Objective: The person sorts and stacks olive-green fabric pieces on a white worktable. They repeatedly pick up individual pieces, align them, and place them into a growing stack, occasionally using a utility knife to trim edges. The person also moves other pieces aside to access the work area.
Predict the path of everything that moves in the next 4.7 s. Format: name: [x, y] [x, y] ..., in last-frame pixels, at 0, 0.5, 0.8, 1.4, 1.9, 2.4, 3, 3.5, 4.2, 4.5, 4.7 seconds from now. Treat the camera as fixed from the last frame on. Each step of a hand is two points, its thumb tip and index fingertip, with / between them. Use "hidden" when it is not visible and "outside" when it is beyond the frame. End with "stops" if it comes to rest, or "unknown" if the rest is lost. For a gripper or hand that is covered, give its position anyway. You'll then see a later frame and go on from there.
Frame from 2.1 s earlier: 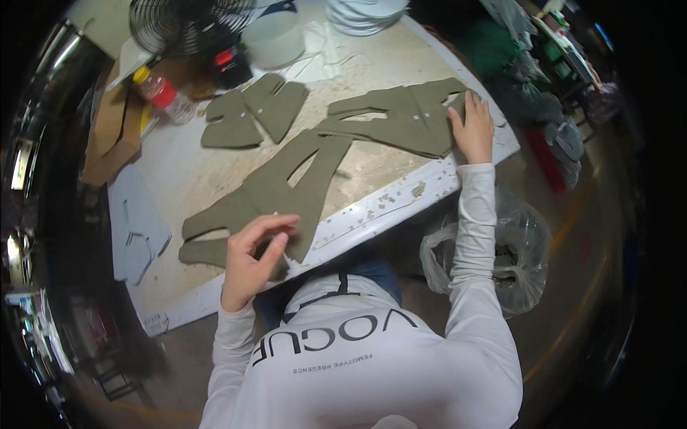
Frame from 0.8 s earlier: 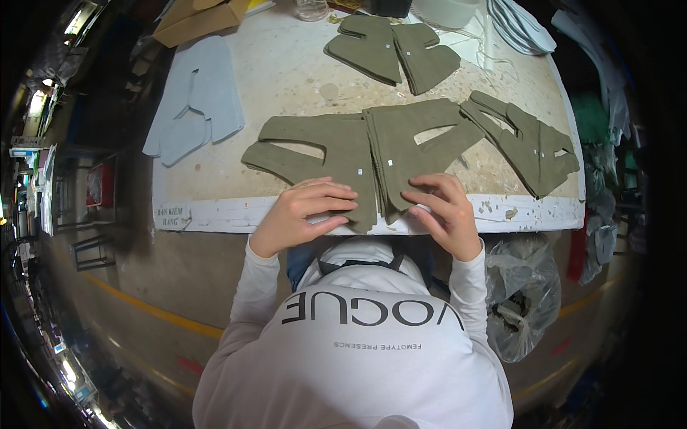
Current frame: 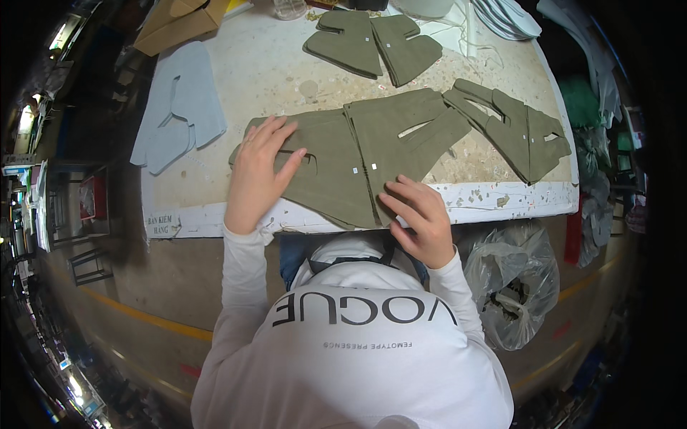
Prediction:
large olive fabric piece: [395, 142] [396, 141] [396, 140] [392, 143] [396, 145] [400, 142] [399, 145] [390, 150] [402, 157] stops
left hand: [297, 150]/[293, 125] [317, 141]/[320, 119] [364, 228]/[372, 205] [298, 163]/[291, 136] [272, 151]/[267, 134] [371, 222]/[383, 195] [241, 180]/[232, 178] [258, 149]/[250, 150] [317, 42]/[302, 33] [326, 39]/[314, 27] [335, 29]/[337, 18]
right hand: [396, 219]/[387, 199] [396, 217]/[383, 193] [400, 212]/[387, 189] [379, 229]/[373, 204] [460, 135]/[460, 120] [438, 108]/[442, 101] [461, 136]/[473, 133] [446, 124]/[448, 107] [428, 51]/[438, 41] [424, 49]/[428, 23] [428, 42]/[423, 24]

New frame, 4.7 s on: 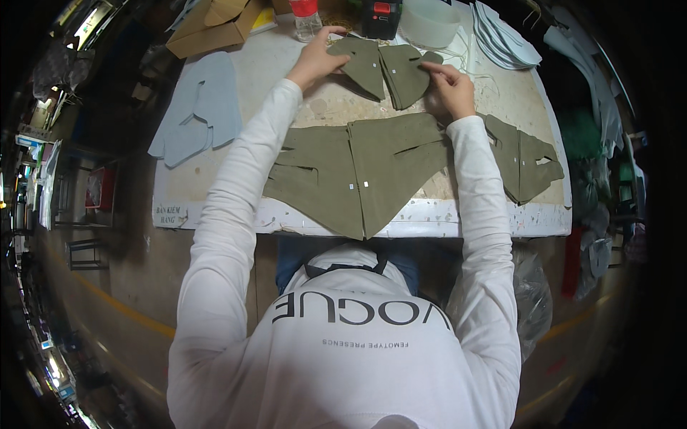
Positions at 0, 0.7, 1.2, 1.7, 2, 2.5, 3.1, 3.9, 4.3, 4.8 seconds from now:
large olive fabric piece: [320, 174] [320, 174] [320, 174] [320, 174] [320, 174] [282, 164] stops
large olive fabric piece: [392, 161] [392, 161] [392, 161] [392, 161] [392, 161] [395, 130] [398, 128] [402, 142] [278, 153] [210, 169]
small olive fabric piece: [360, 66] [340, 82] [338, 85] [333, 78] [312, 85] [327, 178] [331, 180] [320, 174] [320, 174] [326, 181]
small olive fabric piece: [406, 73] [503, 152] [427, 138] [392, 171] [388, 176] [388, 179] [385, 179] [391, 174] hidden hidden
left hand: [347, 55]/[350, 45] [327, 72]/[317, 63] [320, 92]/[299, 77] [311, 64]/[310, 54] [275, 93]/[284, 79] [316, 214]/[317, 192] [323, 218]/[323, 194] [376, 187]/[383, 153] [254, 158]/[248, 121] [182, 173]/[178, 144]
right hand: [430, 71]/[426, 54] [524, 140]/[523, 124] [452, 155]/[460, 126] [397, 207]/[406, 175] [389, 220]/[400, 187] [393, 220]/[403, 189] [389, 224]/[398, 192] [390, 233]/[385, 218] [381, 218]/[385, 181] [353, 219]/[357, 179]

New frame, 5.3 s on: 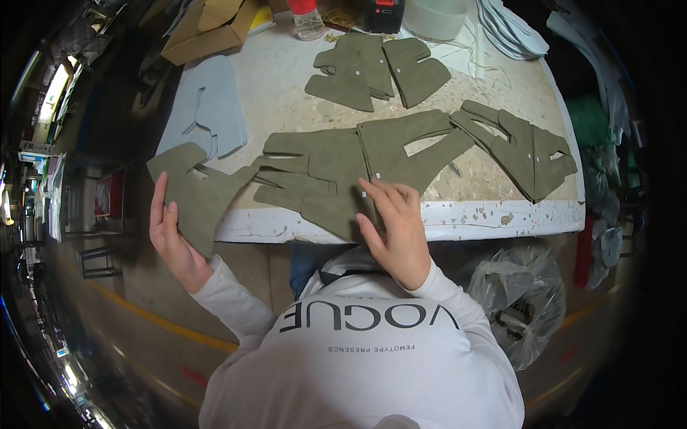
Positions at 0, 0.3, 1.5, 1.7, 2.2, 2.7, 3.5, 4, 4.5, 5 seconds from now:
large olive fabric piece: [290, 172] [291, 172] [424, 187] [421, 189] [451, 185] [459, 174] [419, 192] stops
large olive fabric piece: [201, 193] [201, 193] [396, 191] [372, 180] [360, 185] [344, 186] [340, 187] [350, 191] [364, 199] [364, 199]
small olive fabric piece: hidden hidden [367, 147] [342, 184] [335, 185] [331, 187] [326, 186] hidden hidden hidden
left hand: [172, 202]/[164, 174] [174, 204]/[165, 175] [340, 189]/[353, 137] [331, 192]/[341, 154] [327, 199]/[335, 153] [303, 191]/[303, 160] [305, 183]/[308, 159] [341, 185]/[347, 164] [355, 172]/[358, 152] [379, 168]/[371, 160]
right hand: [364, 221]/[364, 182] [360, 217]/[366, 173] [453, 199]/[449, 185] [453, 196]/[451, 176] [474, 182]/[468, 151] [498, 180]/[485, 131] [445, 189]/[440, 160] [450, 194]/[444, 173] [445, 192]/[446, 165] [443, 192]/[445, 164]

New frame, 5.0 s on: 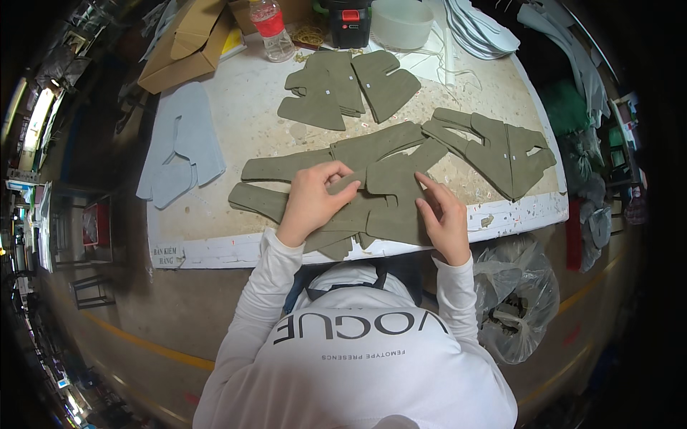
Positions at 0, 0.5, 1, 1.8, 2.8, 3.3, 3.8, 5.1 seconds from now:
large olive fabric piece: [397, 204] [396, 204] [398, 203] [398, 203] [392, 222] [385, 223] [379, 215] [392, 208]
blue thread snips: hidden hidden hidden hidden [390, 187] [386, 188] [383, 193] [467, 200]
right hand: [421, 202]/[420, 174] [420, 203]/[420, 177] [422, 42]/[429, 19] [407, 40]/[409, 33] [390, 184]/[401, 187] [386, 189]/[397, 193] [380, 194]/[391, 197] [412, 202]/[426, 198]

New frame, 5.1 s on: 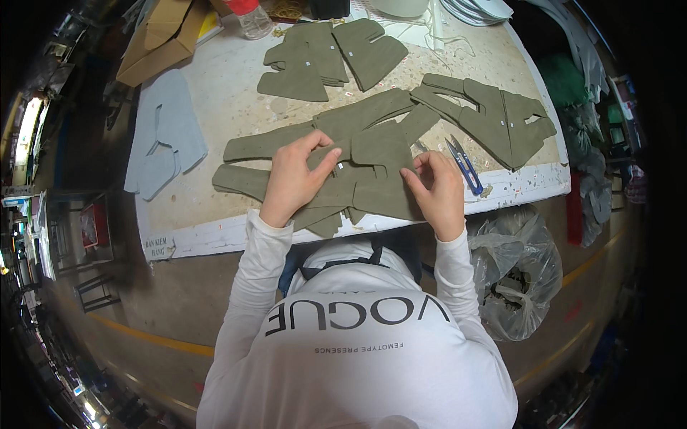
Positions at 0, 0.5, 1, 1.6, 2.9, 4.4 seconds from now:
large olive fabric piece: [384, 180] [386, 174] [443, 119] [475, 111] stops
large olive fabric piece: [327, 195] [327, 195] [317, 175] [314, 177] [523, 130] [526, 125]
large olive fabric piece: hidden hidden hidden hidden [273, 157] [295, 169]
large olive fabric piece: hidden hidden hidden hidden [351, 120] [370, 145]
left hand: [338, 151]/[325, 147] [246, 177]/[239, 183] [282, 194]/[264, 174] [284, 195]/[269, 163] [510, 139]/[509, 108] [312, 223]/[324, 207]
right hand: [405, 173]/[419, 168] [412, 170]/[413, 133] [487, 132]/[473, 101] [508, 129]/[508, 112] [558, 114]/[550, 107] [365, 219]/[360, 199]

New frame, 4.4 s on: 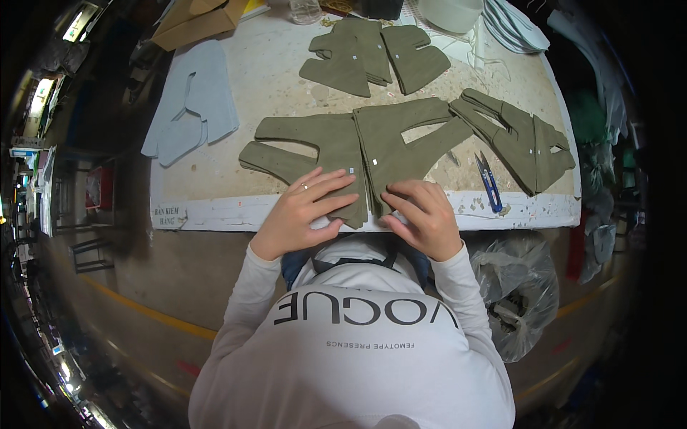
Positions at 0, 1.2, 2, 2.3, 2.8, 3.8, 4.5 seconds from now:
large olive fabric piece: [322, 159] [327, 156] [319, 161] [312, 162] [314, 162] [296, 157] [293, 159]
large olive fabric piece: [399, 148] [399, 147] [398, 149] [395, 149] [395, 151] [406, 132] [408, 132]
left hand: [335, 214]/[351, 200] [346, 207]/[362, 190] [306, 188]/[327, 166] [333, 222]/[356, 200] [348, 225]/[354, 204] [366, 183]/[359, 125] [357, 197]/[352, 124]
right hand: [389, 218]/[388, 197] [396, 209]/[386, 183] [401, 205]/[391, 179] [391, 214]/[382, 187] [374, 234]/[367, 209] [371, 165]/[372, 136] [356, 173]/[364, 143]

